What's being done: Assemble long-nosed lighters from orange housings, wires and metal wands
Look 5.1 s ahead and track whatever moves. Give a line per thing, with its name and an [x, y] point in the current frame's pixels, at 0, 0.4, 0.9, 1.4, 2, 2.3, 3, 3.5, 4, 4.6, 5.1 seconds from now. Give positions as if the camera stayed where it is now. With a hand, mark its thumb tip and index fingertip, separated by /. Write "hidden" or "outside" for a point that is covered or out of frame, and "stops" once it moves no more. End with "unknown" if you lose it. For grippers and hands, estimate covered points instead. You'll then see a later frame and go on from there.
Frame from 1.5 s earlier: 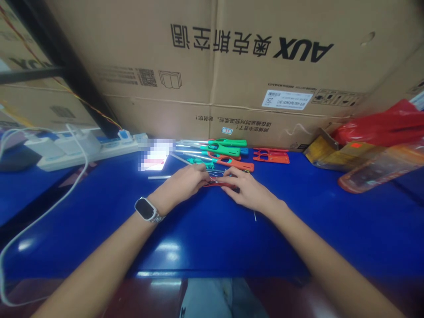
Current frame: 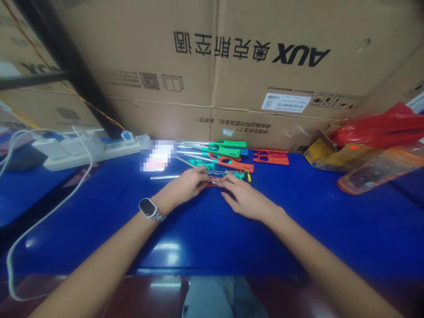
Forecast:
small green plastic trigger: [211, 166] [211, 166] [211, 166] [211, 166] [211, 166] [210, 165] [209, 169] [208, 170] [206, 168] [206, 172] [203, 175]
left hand: [207, 183]/[213, 184] [207, 184]/[214, 184] [214, 190]/[213, 189] [215, 188]/[212, 190] [195, 168]/[198, 170] [197, 169]/[200, 172] [210, 175]/[212, 168] [210, 168]/[209, 169] [204, 172]/[210, 165] [209, 180]/[210, 171] [202, 179]/[204, 174]
right hand: [223, 193]/[214, 189] [222, 194]/[215, 192] [227, 190]/[214, 185] [225, 189]/[221, 180] [226, 186]/[220, 175] [213, 164]/[216, 166] [209, 165]/[213, 176] [208, 176]/[210, 170] [209, 171]/[210, 173] [210, 170]/[210, 172] [216, 181]/[211, 179]

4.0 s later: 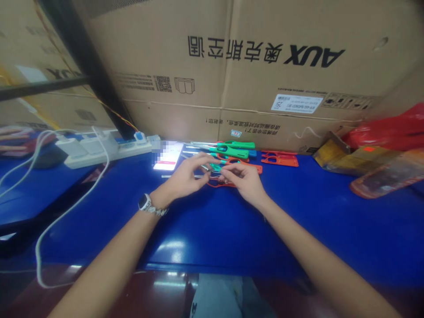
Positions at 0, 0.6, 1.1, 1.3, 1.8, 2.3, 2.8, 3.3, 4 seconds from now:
small green plastic trigger: [217, 168] [216, 172] [212, 175] [213, 177] [217, 180] [217, 181] [214, 183] stops
left hand: [215, 172]/[220, 165] [219, 179]/[220, 170] [211, 179]/[213, 173] [212, 181]/[214, 176] [214, 183]/[217, 181] [212, 185]/[218, 184] [207, 180]/[210, 182] stops
right hand: [220, 171]/[220, 173] [221, 169]/[220, 172] [225, 181]/[220, 179] [224, 186]/[218, 183] [223, 187]/[221, 185] [223, 184]/[221, 177] [222, 182]/[219, 182] [222, 181]/[220, 183] [219, 182]/[216, 182]

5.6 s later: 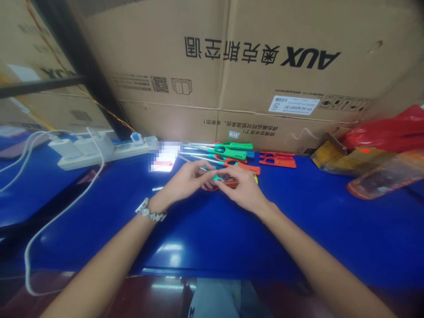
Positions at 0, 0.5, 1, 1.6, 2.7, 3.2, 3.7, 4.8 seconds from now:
orange lighter housing with metal wand: [216, 184] [212, 185] [213, 186] [215, 184] [209, 185] stops
small green plastic trigger: [217, 178] [219, 177] [219, 176] [222, 176] [211, 180] [207, 181] [210, 181] [213, 183]
left hand: [218, 174]/[215, 173] [211, 175]/[215, 175] [215, 182]/[216, 184] [210, 182]/[209, 184] [206, 181]/[210, 186] [204, 181]/[208, 186] [205, 181]/[207, 187] [204, 179]/[211, 183]
right hand: [217, 181]/[215, 176] [215, 183]/[215, 175] [219, 180]/[221, 176] [219, 180]/[223, 178] [208, 184]/[212, 181] [206, 185]/[207, 182] [206, 185]/[209, 183] [212, 185]/[212, 186]

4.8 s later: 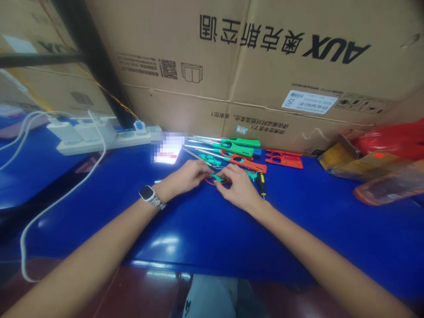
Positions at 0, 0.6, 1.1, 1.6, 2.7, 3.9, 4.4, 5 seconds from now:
right hand: [216, 181]/[217, 182] [216, 181]/[217, 181] [217, 180]/[217, 181] [219, 179]/[219, 179] [218, 178]/[217, 181] [222, 177]/[220, 178] stops

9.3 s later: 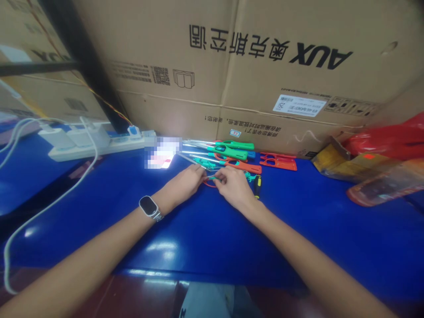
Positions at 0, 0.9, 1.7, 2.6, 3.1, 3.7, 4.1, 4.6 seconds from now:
orange lighter housing with metal wand: [210, 183] [211, 183] [218, 186] [217, 187] [217, 187] [213, 186] stops
small green plastic trigger: [211, 178] [213, 179] [218, 185] stops
left hand: [206, 177]/[205, 181] [208, 180]/[208, 178] [214, 192]/[219, 187] [214, 192]/[218, 187] [214, 192]/[217, 181] [205, 180]/[209, 183] [199, 182]/[203, 182] [208, 184]/[214, 182]
right hand: [215, 180]/[214, 180] [216, 182]/[211, 181] [227, 187]/[223, 183] [218, 177]/[216, 181] [225, 181]/[222, 184] stops

